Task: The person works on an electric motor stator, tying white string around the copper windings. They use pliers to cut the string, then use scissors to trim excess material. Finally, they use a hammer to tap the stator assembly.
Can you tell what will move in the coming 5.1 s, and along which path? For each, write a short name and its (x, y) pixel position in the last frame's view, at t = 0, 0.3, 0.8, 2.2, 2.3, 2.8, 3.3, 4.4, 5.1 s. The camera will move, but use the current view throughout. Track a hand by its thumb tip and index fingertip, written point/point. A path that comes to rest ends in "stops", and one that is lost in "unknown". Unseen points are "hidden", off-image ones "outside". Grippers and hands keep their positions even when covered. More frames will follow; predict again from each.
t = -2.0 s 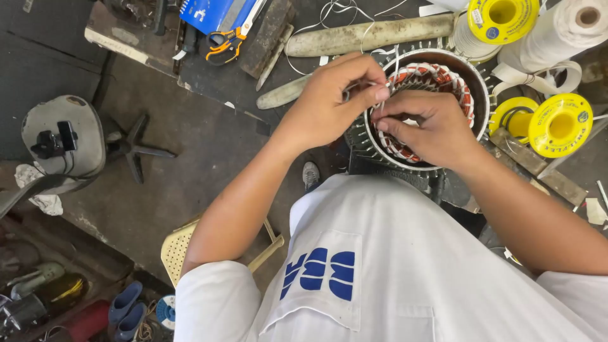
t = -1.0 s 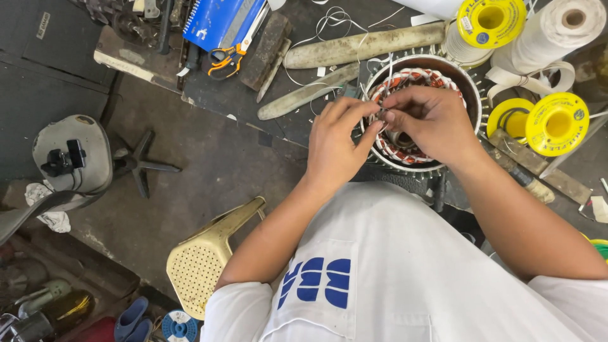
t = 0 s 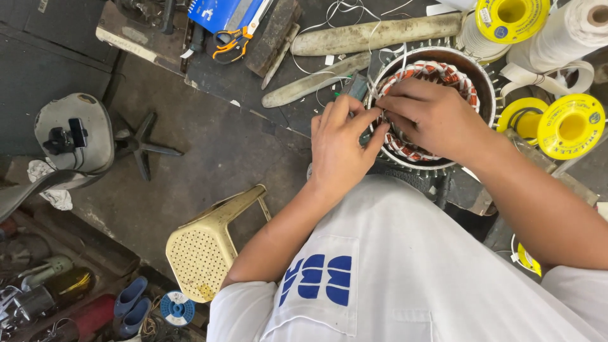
white lacing string: (379, 105) (380, 101) (392, 110) (390, 112) (389, 113) (381, 105) (379, 105) (388, 97) (387, 92)
left hand: (386, 126)/(377, 119) (382, 126)/(375, 115) (389, 123)/(387, 116) (383, 122)/(380, 124) (389, 125)/(382, 122) (378, 108)/(378, 108) (377, 102)/(376, 89) (391, 100)/(389, 96) (387, 95)/(385, 91)
right hand: (389, 107)/(381, 104) (391, 107)/(390, 106) (394, 116)/(394, 116) (393, 114)/(392, 122) (393, 112)/(391, 113) (394, 116)/(414, 62) (389, 111)/(412, 70) (403, 112)/(392, 102) (391, 125)/(391, 95)

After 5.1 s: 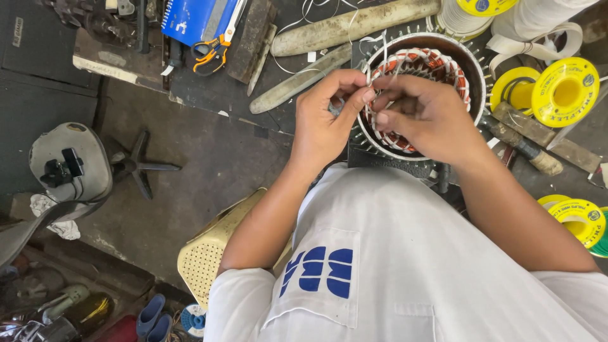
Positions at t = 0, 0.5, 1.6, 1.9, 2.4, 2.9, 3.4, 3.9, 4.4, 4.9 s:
white lacing string: (371, 85) (369, 85) (382, 87) (388, 81) (395, 76) (382, 95) (381, 95) (382, 99) (377, 91) (377, 97)
left hand: (370, 89)/(368, 86) (368, 87)/(365, 84) (370, 97)/(373, 91) (380, 90)/(382, 86) (388, 82)/(391, 77) (374, 119)/(372, 110) (374, 119)/(365, 112) (373, 114)/(370, 115) (342, 118)/(339, 113) (334, 117)/(326, 121)
right hand: (380, 118)/(376, 86) (381, 118)/(405, 110) (386, 110)/(377, 107) (382, 106)/(380, 101) (376, 117)/(373, 110) (381, 103)/(377, 104) (378, 106)/(378, 106) (381, 106)/(379, 106) (380, 108)/(377, 109) (388, 111)/(384, 122)

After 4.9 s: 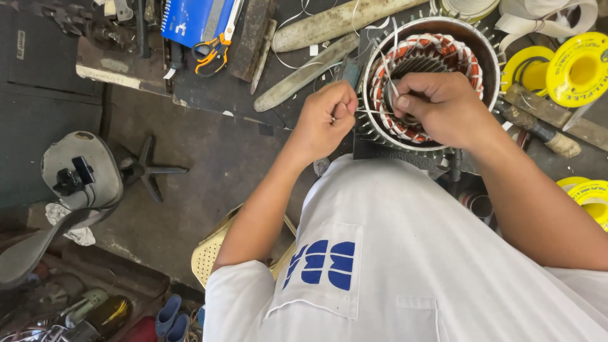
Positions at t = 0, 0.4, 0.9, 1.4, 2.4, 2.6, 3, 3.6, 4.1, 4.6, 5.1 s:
white lacing string: (388, 87) (391, 81) (394, 77) (386, 71) stops
left hand: (345, 111)/(337, 116) (349, 104)/(347, 112) (389, 113)/(391, 101) (396, 137)/(394, 113) (438, 215)/(449, 205) (389, 211)/(389, 203) (298, 225)/(298, 225) (237, 209)/(242, 211) (252, 187)/(254, 188) (189, 94)/(192, 91) outside
right hand: (400, 102)/(396, 114) (403, 100)/(400, 107) (501, 62)/(513, 44) (504, 164)/(501, 156) outside outside (468, 213)/(464, 201) (304, 173)/(296, 170) (364, 194)/(361, 190) (397, 217)/(395, 211) (341, 202)/(342, 197)

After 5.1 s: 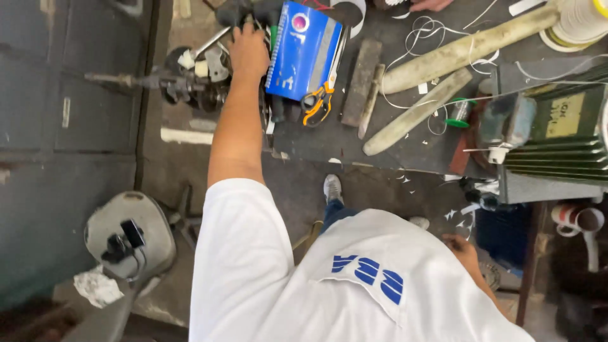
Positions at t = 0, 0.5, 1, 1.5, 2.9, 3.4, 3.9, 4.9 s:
small white glue bottle: (274, 34) (274, 34) (273, 28) (304, 27) outside outside outside outside
left hand: (257, 44)/(260, 35) (259, 27)/(258, 29) (259, 34)/(263, 31) outside outside (549, 158)/(549, 148) outside/(603, 89) (584, 135)/(583, 84)
right hand: (449, 239)/(446, 232) (439, 253)/(436, 247) (441, 255)/(436, 250) (428, 225)/(424, 219) outside outside outside outside

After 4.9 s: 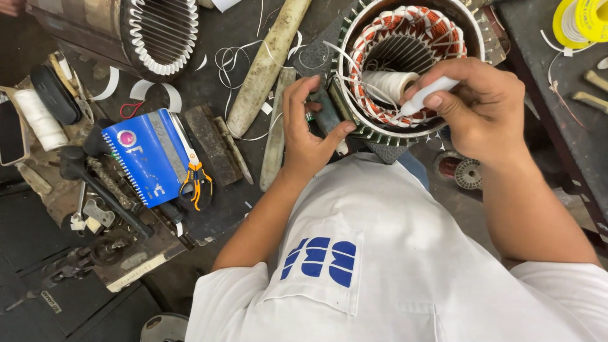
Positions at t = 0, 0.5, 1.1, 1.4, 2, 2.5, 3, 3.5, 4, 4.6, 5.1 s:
small white glue bottle: (427, 96) (426, 105) (495, 97) (496, 169) (591, 131) outside outside outside outside outside outside
wire stripper pliers with beige handles: (594, 92) (594, 92) (594, 92) (594, 92) (594, 92) (601, 116) (590, 120) outside outside (606, 104) outside
left hand: (351, 121)/(319, 80) (351, 123)/(317, 77) (365, 168)/(345, 130) (476, 221)/(479, 166) (606, 127)/(596, 123) outside outside outside outside outside outside
right hand: (427, 95)/(422, 84) (423, 94)/(421, 98) (506, 104)/(511, 86) (503, 172)/(505, 163) (600, 121)/outside (597, 117)/(606, 117) (595, 146)/outside outside outside outside outside

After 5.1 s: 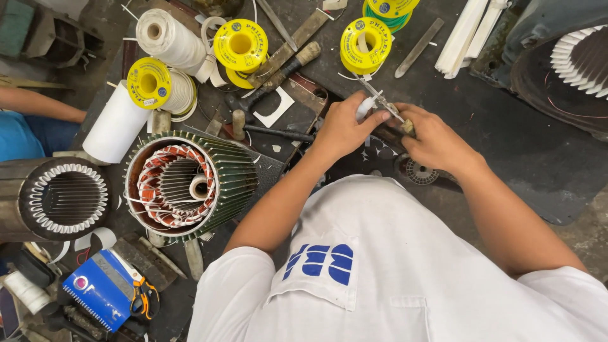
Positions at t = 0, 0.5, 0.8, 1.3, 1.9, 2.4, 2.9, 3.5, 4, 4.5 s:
small white glue bottle: (366, 107) (372, 104) (378, 103) (418, 118) (418, 123) (423, 130) (431, 133) (426, 136) (405, 143) (311, 196)
wire stripper pliers with beige handles: (388, 106) (395, 103) (399, 102) (433, 118) (468, 127) (467, 121) (471, 126) (465, 130) (457, 98) (441, 110)
left hand: (388, 110)/(368, 117) (402, 109)/(374, 116) (406, 111)/(376, 117) (438, 129)/(410, 127) (439, 138)/(412, 132) (447, 153)/(417, 141) (452, 155)/(424, 141) (446, 157)/(420, 144) (432, 159)/(399, 147) (331, 189)/(337, 176)
right hand: (406, 138)/(392, 127) (407, 131)/(401, 121) (404, 127)/(414, 108) (421, 142)/(423, 146) (483, 127)/(493, 116) (492, 105)/(507, 105) (493, 103)/(498, 89) (475, 104)/(488, 106) (465, 122)/(475, 98) (359, 147)/(356, 145)

